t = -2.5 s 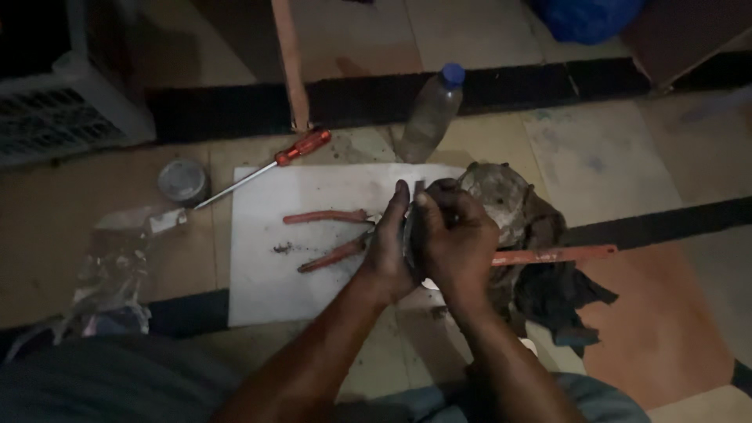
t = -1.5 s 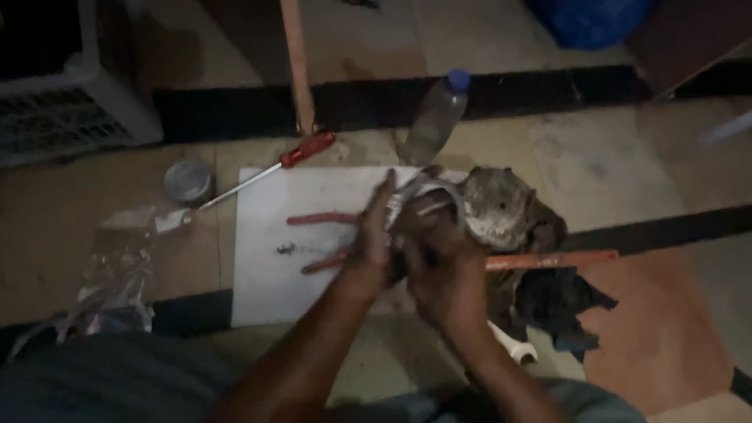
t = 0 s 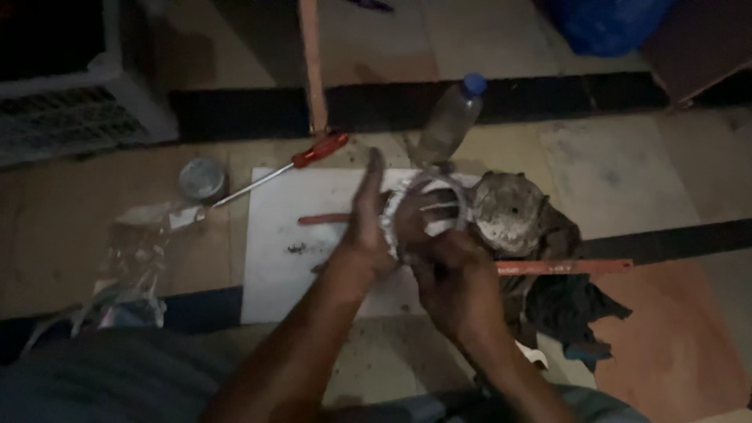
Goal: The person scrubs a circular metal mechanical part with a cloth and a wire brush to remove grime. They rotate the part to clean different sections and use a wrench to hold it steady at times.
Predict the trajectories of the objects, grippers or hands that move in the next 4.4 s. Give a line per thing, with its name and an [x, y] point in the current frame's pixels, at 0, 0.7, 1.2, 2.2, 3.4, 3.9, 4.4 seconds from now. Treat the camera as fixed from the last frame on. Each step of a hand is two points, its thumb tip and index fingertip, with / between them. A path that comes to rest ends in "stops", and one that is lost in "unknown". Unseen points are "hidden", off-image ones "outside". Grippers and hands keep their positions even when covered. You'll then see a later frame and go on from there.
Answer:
toothed metal clutch ring: [425, 219] [430, 223] [429, 220] [427, 220] [446, 253] [441, 243] [447, 251]
left hand: [373, 152]/[448, 173] [377, 153]/[456, 179] [369, 155]/[453, 178] [370, 162]/[450, 175] [438, 198]/[476, 227] [431, 199]/[466, 222] [435, 201]/[471, 222]
right hand: [408, 252]/[410, 242] [407, 257]/[409, 243] [411, 257]/[412, 247] [454, 221]/[464, 214] [444, 237]/[444, 226] [439, 229]/[440, 218] [446, 234]/[447, 220]

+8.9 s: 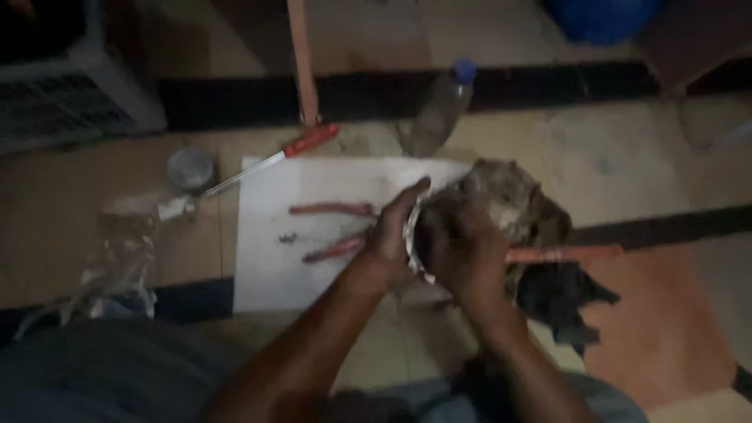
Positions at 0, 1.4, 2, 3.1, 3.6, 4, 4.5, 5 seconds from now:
toothed metal clutch ring: [435, 235] [420, 238] [427, 235] [428, 231] [431, 236] [428, 240] stops
small piece of sandpaper: hidden hidden [478, 210] [466, 218] [453, 235] [484, 203] [468, 217] [463, 230]
left hand: [413, 189]/[452, 209] [405, 176]/[457, 195] [390, 166]/[459, 200] [391, 164]/[463, 196] [387, 168]/[457, 199] [397, 167]/[470, 211] [388, 167]/[461, 199] [390, 172]/[456, 206]
right hand: [424, 229]/[425, 217] [430, 210]/[430, 199] [421, 216]/[423, 207] [423, 216]/[426, 212] [420, 227]/[421, 227] [419, 208]/[417, 199] [423, 222]/[423, 218] [417, 226]/[419, 215]

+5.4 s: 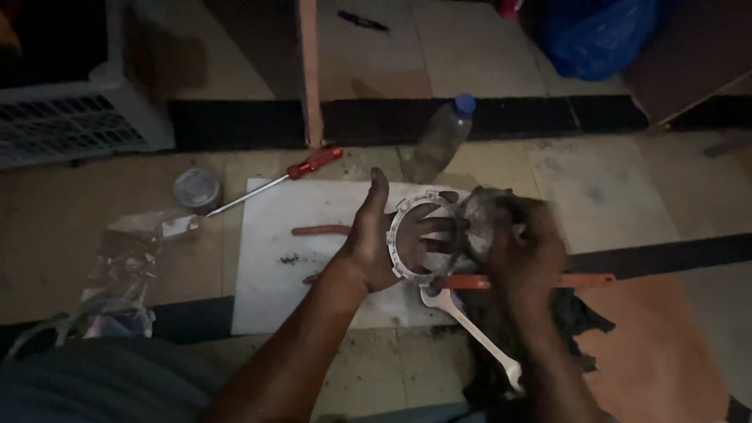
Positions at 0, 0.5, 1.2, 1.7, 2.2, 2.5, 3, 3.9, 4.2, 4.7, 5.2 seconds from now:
toothed metal clutch ring: [428, 239] [407, 202] [437, 217] [405, 203] [410, 210] [394, 197] [430, 227] [436, 236] [442, 240] stops
dirty brown rag: [484, 317] [484, 317] [413, 243] [401, 242] [414, 252] [475, 265] [465, 223] [451, 231] [466, 224] [471, 224] [464, 224]
left hand: [371, 166]/[451, 197] [336, 156]/[419, 156] [387, 183]/[453, 206] [340, 164]/[419, 173] [355, 173]/[426, 174] [324, 159]/[404, 159] [380, 181]/[445, 178] [410, 197]/[459, 195] [409, 203]/[453, 199] [412, 206]/[455, 198] [412, 200]/[459, 201]
right hand: [503, 211]/[509, 196] [570, 223]/[586, 218] [412, 244]/[414, 217] [405, 270]/[395, 245] [413, 270]/[395, 239] [488, 288]/[486, 283] [451, 228]/[455, 201] [432, 217]/[436, 204] [443, 217]/[446, 210] [446, 213]/[448, 206] [442, 214]/[448, 204]

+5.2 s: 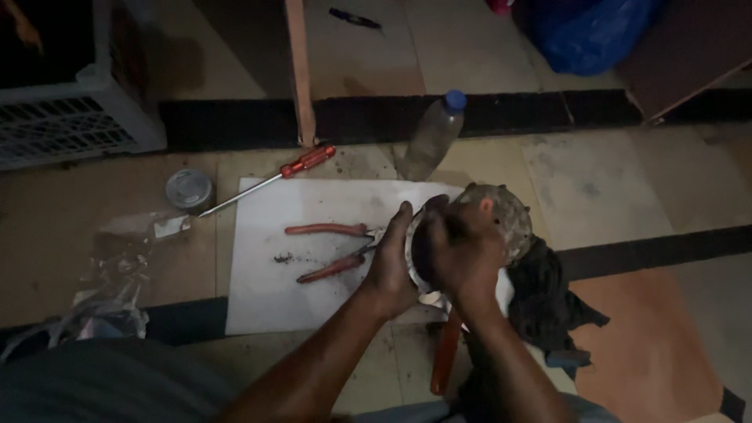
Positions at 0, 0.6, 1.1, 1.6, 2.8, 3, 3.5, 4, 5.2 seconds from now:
dirty brown rag: [452, 228] [479, 245] [476, 217] [457, 227] [453, 226] [441, 240] [434, 242] [460, 244] [464, 228]
left hand: [404, 205]/[450, 205] [382, 188]/[441, 182] [401, 195]/[452, 187] [396, 195]/[458, 193] [409, 205]/[452, 193] [408, 207]/[451, 194] [404, 205]/[444, 200] [415, 207]/[450, 206] [410, 212]/[444, 205]
right hand: [434, 218]/[439, 208] [496, 200]/[502, 184] [446, 222]/[456, 213] [434, 223]/[439, 206] [437, 218]/[436, 210] [423, 226]/[426, 216] [418, 230]/[420, 218] [438, 227]/[441, 216] [440, 220]/[443, 209]

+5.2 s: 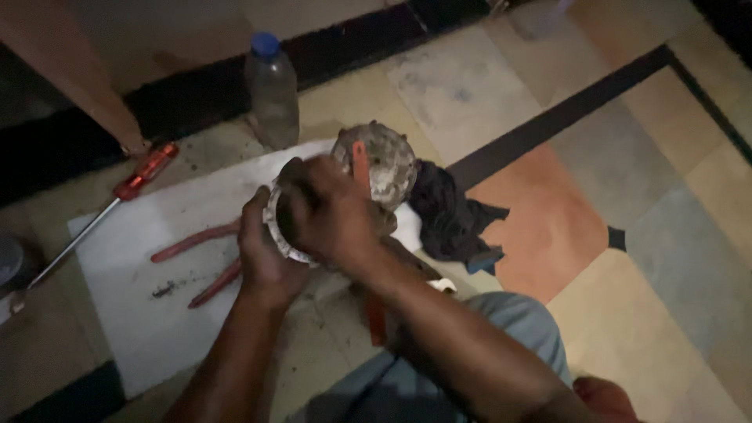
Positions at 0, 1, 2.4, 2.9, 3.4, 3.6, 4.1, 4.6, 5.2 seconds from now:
toothed metal clutch ring: [296, 216] [300, 217] [261, 208] [278, 214] [281, 215] [282, 215] [277, 210] [288, 215] [282, 214]
dirty brown rag: [301, 194] [301, 197] [309, 284] stops
orange hacksaw blade: [362, 188] [362, 188] [449, 223] [366, 244] [366, 246] [361, 249] [361, 249] [366, 242] [356, 248]
left hand: [258, 192]/[299, 170] [251, 194]/[291, 161] [183, 177]/[243, 144] [224, 182]/[267, 161] [227, 185]/[282, 173] [226, 183]/[274, 167] [227, 183]/[273, 161] [233, 187]/[288, 174] [231, 184]/[271, 161]
right hand: [285, 191]/[282, 178] [284, 200]/[280, 188] [343, 170]/[337, 135] [264, 200]/[257, 173] [260, 206]/[251, 184] [259, 206]/[252, 181] [257, 216]/[252, 193] [266, 199]/[260, 180] [253, 216]/[243, 195]

